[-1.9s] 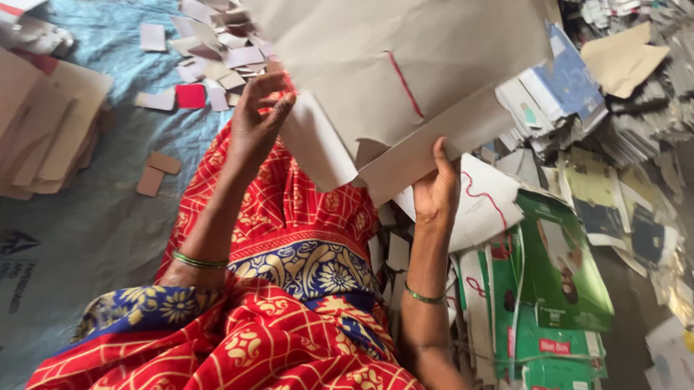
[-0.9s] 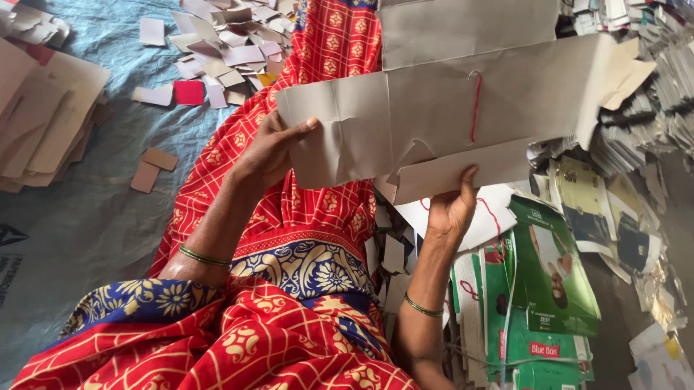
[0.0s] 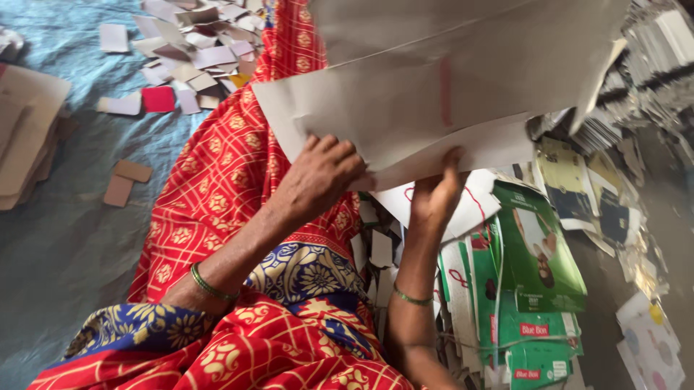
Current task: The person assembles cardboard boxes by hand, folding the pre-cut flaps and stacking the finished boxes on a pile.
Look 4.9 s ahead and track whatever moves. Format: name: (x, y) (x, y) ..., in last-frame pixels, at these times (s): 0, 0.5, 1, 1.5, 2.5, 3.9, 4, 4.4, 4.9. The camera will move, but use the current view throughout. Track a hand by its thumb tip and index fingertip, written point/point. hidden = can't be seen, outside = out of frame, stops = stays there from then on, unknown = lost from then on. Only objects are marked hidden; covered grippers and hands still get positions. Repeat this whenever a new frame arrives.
white and grey flattened cardboard box: (434, 87) (438, 86) (386, 82) (354, 91) (335, 100) (381, 113) (380, 112) (346, 111) (182, 47)
red string handle: (446, 92) (445, 88) (415, 77) (395, 104) (365, 89) (415, 160) (418, 169) (444, 194) (585, 248)
left hand: (358, 173)/(356, 168) (356, 166)/(352, 157) (346, 145)/(346, 149) (327, 146)/(327, 160) (272, 107)/(286, 116) (297, 132)/(305, 130) (294, 130)/(300, 127) (270, 119)/(275, 112) (156, 75)/(164, 63)
right hand: (458, 153)/(463, 139) (453, 155)/(451, 139) (418, 154)/(406, 141) (345, 181)/(366, 134) (315, 233)/(318, 208) (426, 168)/(422, 170) (431, 179)/(428, 186) (493, 225)/(486, 230) (612, 277)/(592, 278)

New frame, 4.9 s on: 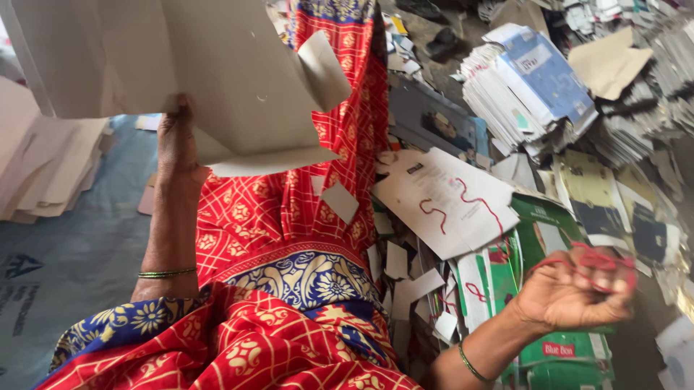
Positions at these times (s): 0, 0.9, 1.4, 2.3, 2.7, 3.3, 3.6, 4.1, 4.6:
white and grey flattened cardboard box: (206, 70) (180, 63) (316, 111) (416, 103) (408, 106) (390, 102) (389, 109) (398, 114) (389, 115)
red string handle: (596, 262) (485, 108) hidden hidden hidden hidden hidden hidden hidden
left hand: (183, 96)/(190, 85) (140, 91)/(143, 83) (238, 133)/(251, 115) (261, 117)/(242, 83) (253, 145)/(308, 142) (278, 151)/(281, 142) (274, 152)/(279, 144) (279, 156)/(283, 131) (286, 143)/(284, 137)
right hand: (625, 293)/(604, 293) (523, 99)/(522, 101) (493, 153)/(437, 130) (479, 168)/(479, 176) (473, 164)/(468, 183) (449, 168)/(453, 161) (446, 169)/(456, 167) (453, 171)/(464, 168) (442, 175)/(457, 167)

